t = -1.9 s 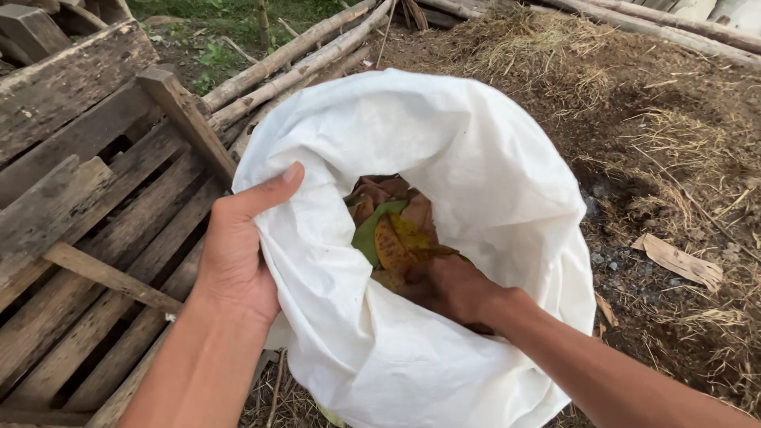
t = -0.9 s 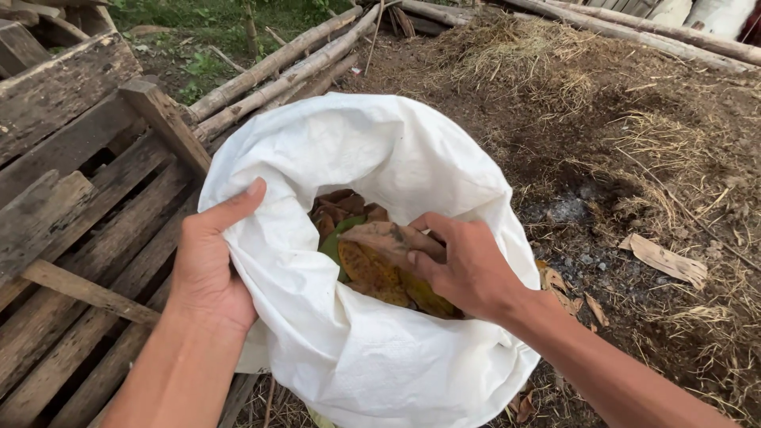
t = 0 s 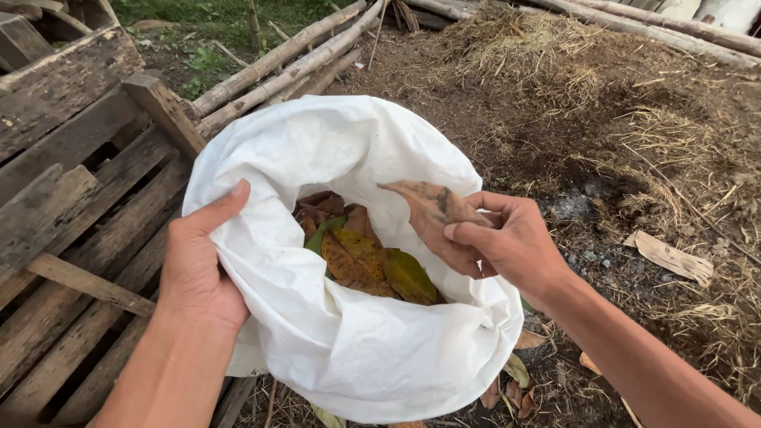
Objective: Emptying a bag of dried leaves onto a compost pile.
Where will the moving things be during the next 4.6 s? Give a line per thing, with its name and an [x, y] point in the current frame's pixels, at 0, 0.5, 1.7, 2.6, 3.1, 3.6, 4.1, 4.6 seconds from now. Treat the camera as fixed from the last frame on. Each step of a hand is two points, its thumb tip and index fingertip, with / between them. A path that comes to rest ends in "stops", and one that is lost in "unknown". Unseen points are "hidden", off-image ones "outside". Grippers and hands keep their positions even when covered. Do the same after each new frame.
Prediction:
white woven sack: [354, 259] [330, 264] [343, 260] [405, 273] [374, 192] [362, 196] [403, 233] [408, 238]
dull brown dried leaf: [438, 218] [525, 173] [573, 299] [573, 299] [573, 299] [573, 299] hidden hidden
broad ragged yellow leaf: hidden hidden hidden hidden [421, 209] [363, 192] [368, 249] [378, 251]
left hand: [243, 185]/[253, 170] [224, 198]/[228, 184] [239, 193]/[244, 180] [311, 213]/[325, 196] [268, 163]/[278, 121] [243, 173]/[253, 127] [286, 189]/[306, 150] [297, 199]/[317, 164]
right hand: [448, 230]/[447, 226] [535, 178]/[528, 179] [541, 161]/[527, 159] [396, 337]/[411, 328] [421, 247]/[418, 233] [406, 215]/[403, 213] [392, 289]/[385, 284] [404, 299]/[396, 295]

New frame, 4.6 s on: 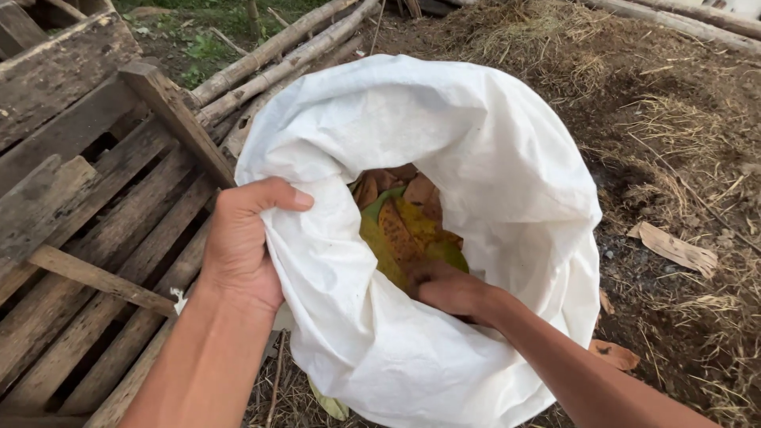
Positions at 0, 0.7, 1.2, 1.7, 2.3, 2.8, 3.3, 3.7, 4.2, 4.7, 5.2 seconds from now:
white woven sack: [419, 240] [435, 248] [429, 246] [418, 240] [420, 243] [433, 253] [433, 252] [483, 249] [494, 258] [448, 268] [403, 274]
bunch of crumpled tan leaves: hidden hidden hidden hidden hidden hidden hidden hidden hidden [419, 218] [418, 189]
broad ragged yellow leaf: [383, 250] [394, 246] [403, 270] [399, 275] [409, 278] hidden hidden hidden hidden hidden hidden
left hand: [301, 199]/[322, 160] [315, 200]/[337, 169] [307, 200]/[329, 163] [294, 197]/[316, 156] [294, 203]/[315, 161] [306, 211]/[333, 177] [308, 207]/[335, 173] [353, 218]/[367, 182] [355, 211]/[379, 184] [319, 214]/[339, 184] [287, 224]/[306, 194]
right hand: [411, 301]/[402, 296] [393, 264]/[396, 278] [417, 281]/[415, 275] [424, 291]/[421, 299] [424, 290]/[418, 284] [386, 299]/[392, 290] [389, 299]/[382, 293] [444, 217]/[450, 193] [457, 232]/[457, 207] [437, 236]/[415, 214] [412, 191]/[403, 195]

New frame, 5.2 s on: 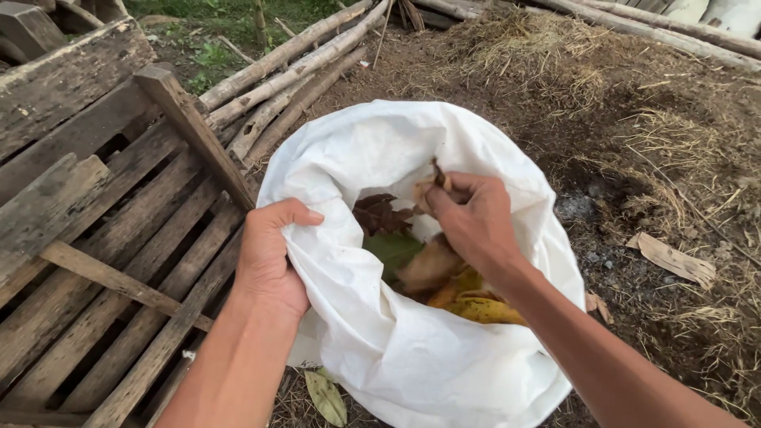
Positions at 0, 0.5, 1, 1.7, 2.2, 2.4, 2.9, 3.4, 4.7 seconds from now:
white woven sack: [419, 267] [389, 262] [358, 273] [364, 275] [368, 268] [377, 266] [387, 271] [392, 276] [393, 282]
bunch of crumpled tan leaves: [433, 188] [520, 176] [637, 175] hidden hidden hidden hidden hidden hidden
left hand: [311, 216]/[326, 190] [286, 217]/[297, 187] [262, 237]/[270, 207] [269, 237]/[274, 207] [268, 230]/[280, 195] [276, 227]/[286, 195] [279, 231]/[299, 199] [296, 231]/[311, 208] [302, 240]/[318, 215]
right hand: [427, 190]/[418, 193] [527, 106]/[501, 122] [655, 129]/[655, 124] [639, 168]/[668, 122] [525, 159]/[519, 153] [432, 204]/[427, 207] [388, 314]/[382, 310] [401, 327]/[393, 287] [399, 300]/[395, 281]

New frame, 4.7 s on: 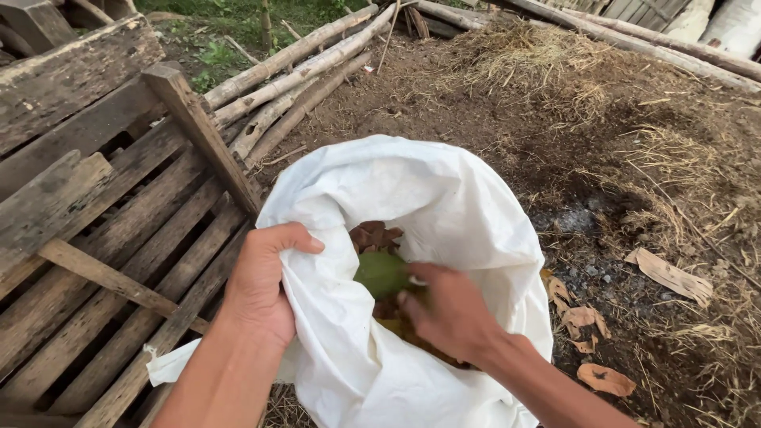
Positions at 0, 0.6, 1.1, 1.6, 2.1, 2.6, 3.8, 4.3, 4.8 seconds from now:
white woven sack: [404, 288] [516, 243] [615, 266] [689, 271] [640, 258] [707, 278] [694, 295] [702, 305] outside
yellow spotted leaf: hidden [631, 372] [631, 372] [631, 372] [631, 372] [725, 359] [676, 266] [588, 184] [484, 138]
yellow-green speckled leaf: [419, 282] [419, 282] [419, 282] [419, 282] [419, 282] [695, 163] [706, 348] stops
left hand: [314, 242]/[329, 217] [395, 161]/[416, 135] [446, 178]/[441, 159] [597, 269]/[607, 246] [547, 313]/[557, 301] [617, 277]/[648, 264] [627, 263]/[642, 251] [562, 205]/[565, 200] [469, 155]/[466, 163]
right hand: [406, 306]/[402, 286] [680, 276]/[640, 240] outside/[753, 245] outside outside outside outside outside outside

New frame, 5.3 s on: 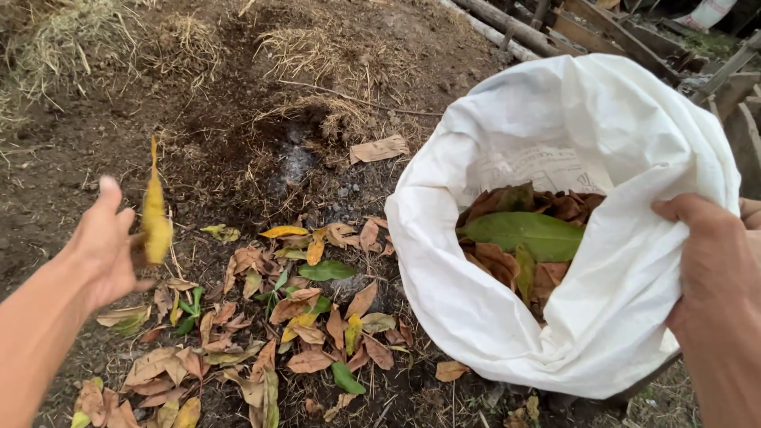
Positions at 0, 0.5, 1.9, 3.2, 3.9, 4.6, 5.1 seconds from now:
white woven sack: [556, 226] [548, 231] [496, 215] [505, 227] [501, 229] [487, 218] [504, 227]
yellow spotted leaf: [155, 214] [298, 287] stops
orange-brown dried leaf: [496, 264] [496, 264] [480, 232] [275, 186] [234, 184] hidden hidden
yellow-green speckled leaf: [524, 273] [524, 273] [524, 273] [524, 273] [524, 273] [524, 273] [465, 279]
left hand: [120, 184]/[138, 213] [206, 196]/[189, 210] [444, 227]/[458, 221] [299, 208]/[298, 208] [187, 128]/[199, 173] [448, 240]/[447, 222] [460, 322]/[451, 262]
right hand: [662, 203]/[701, 191] [644, 207]/[695, 197] [610, 199]/[639, 180] [611, 205]/[648, 192] [605, 205]/[638, 192] [602, 195]/[631, 176] [635, 197]/[678, 188]

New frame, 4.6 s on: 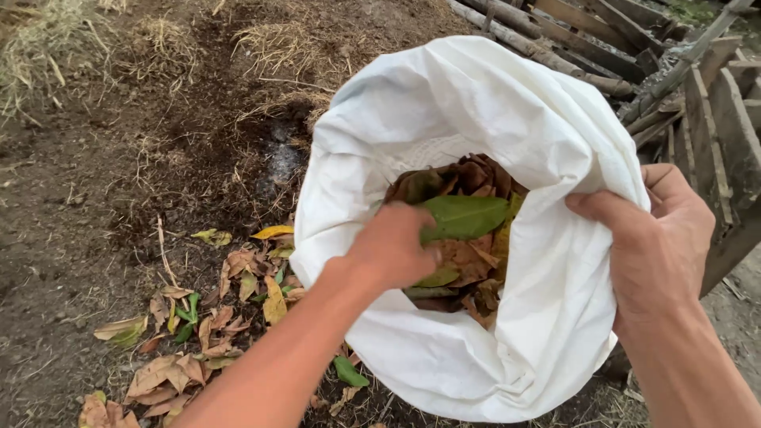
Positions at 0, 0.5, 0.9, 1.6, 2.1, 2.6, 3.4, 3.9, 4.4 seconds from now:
white woven sack: [466, 228] [484, 237] [517, 242] [512, 237] [510, 237] [500, 232] [492, 228] [451, 235] [449, 214]
yellow-green speckled leaf: [438, 276] [453, 285] [358, 271] [144, 240] [86, 286] [102, 207] [299, 364] hidden hidden
left hand: [430, 250]/[429, 232] [450, 330]/[438, 268] [482, 296]/[476, 277] [135, 235]/[137, 242] [71, 282]/[77, 287] outside/[68, 222] outside/[63, 222] [434, 268]/[428, 235] [417, 278]/[409, 264]
right hand: [578, 201]/[606, 179] [611, 200]/[653, 189] [634, 215]/[677, 205] [622, 202]/[664, 190] [608, 193]/[643, 175] [595, 186]/[630, 171] [590, 186]/[625, 165] [553, 182]/[575, 160] [566, 169]/[587, 146]

